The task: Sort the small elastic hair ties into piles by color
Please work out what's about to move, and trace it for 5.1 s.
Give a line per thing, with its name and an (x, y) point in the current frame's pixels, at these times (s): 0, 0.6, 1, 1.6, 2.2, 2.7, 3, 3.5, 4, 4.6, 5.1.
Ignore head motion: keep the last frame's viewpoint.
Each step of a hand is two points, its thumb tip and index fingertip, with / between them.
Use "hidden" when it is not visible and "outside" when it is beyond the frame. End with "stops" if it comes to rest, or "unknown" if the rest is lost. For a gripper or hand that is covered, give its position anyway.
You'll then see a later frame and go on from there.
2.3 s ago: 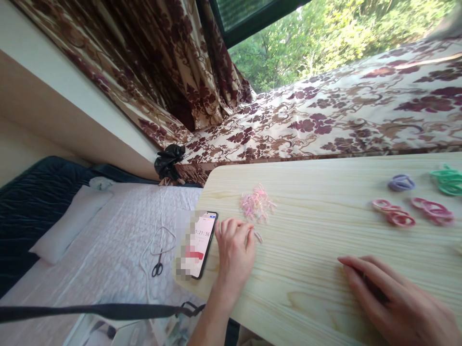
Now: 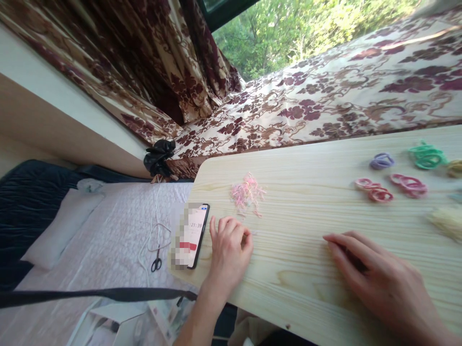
small lilac elastic hair tie: hidden hidden (250, 229) (253, 230) hidden hidden hidden hidden hidden (273, 229) (304, 253)
left hand: (246, 232)/(250, 239) (240, 233)/(249, 231) (241, 231)/(249, 230) (233, 237)/(238, 230) (234, 235)/(240, 231) (235, 236)/(242, 232) (235, 235)/(242, 235) (235, 235)/(242, 233) (250, 226)/(254, 227) (268, 229)/(273, 236) (298, 253)/(308, 261)
right hand: (335, 244)/(325, 238) (336, 244)/(327, 238) (336, 243)/(326, 238) (335, 242)/(327, 236) (335, 238)/(323, 234) (322, 227)/(325, 212) (322, 229)/(325, 213) (326, 230)/(322, 224) (334, 237)/(321, 233) (335, 239)/(321, 236) (324, 252)/(311, 241)

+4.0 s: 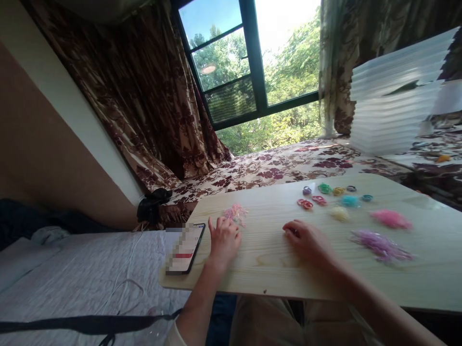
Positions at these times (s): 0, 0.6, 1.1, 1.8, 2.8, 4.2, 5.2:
small lilac elastic hair tie: hidden (252, 230) (271, 238) (280, 232) (399, 238) hidden hidden
left hand: (237, 230)/(240, 232) (249, 229)/(253, 235) (268, 239)/(274, 242) (265, 234)/(272, 233) (262, 234)/(268, 233) (232, 237)/(237, 243) (258, 257)/(266, 258)
right hand: (288, 229)/(282, 231) (288, 229)/(282, 232) (282, 235)/(277, 234) (282, 233)/(281, 239) (395, 240)/(387, 237) (294, 244)/(292, 250) (295, 246)/(291, 252)

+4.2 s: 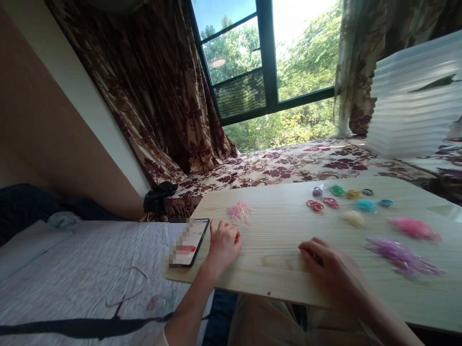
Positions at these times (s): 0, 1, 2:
left hand: (236, 234)/(241, 240) (262, 257)/(271, 259) (277, 249)/(284, 249)

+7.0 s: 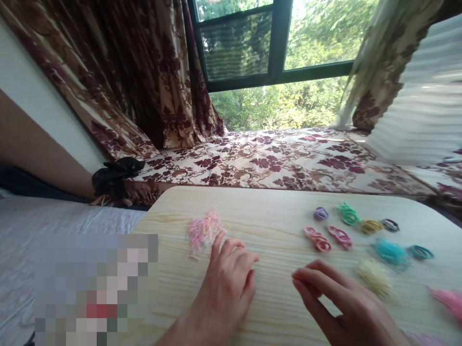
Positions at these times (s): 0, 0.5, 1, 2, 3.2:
small pink elastic hair tie: (293, 278) (361, 286) (442, 295) hidden hidden
small pale pink elastic hair tie: hidden hidden hidden (214, 260) (244, 288)
left hand: (246, 266)/(260, 265) (251, 268)/(263, 271) (248, 262)/(258, 269) (212, 257)/(212, 261) (235, 281)/(242, 292)

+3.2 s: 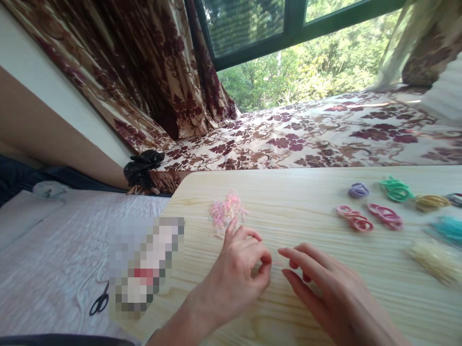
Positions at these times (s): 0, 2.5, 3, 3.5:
small translucent elastic hair tie: hidden (222, 242) (222, 242) (241, 254)
left hand: (263, 258)/(270, 268) (202, 233)/(210, 235) (208, 230)/(209, 238) (234, 249)/(238, 258)

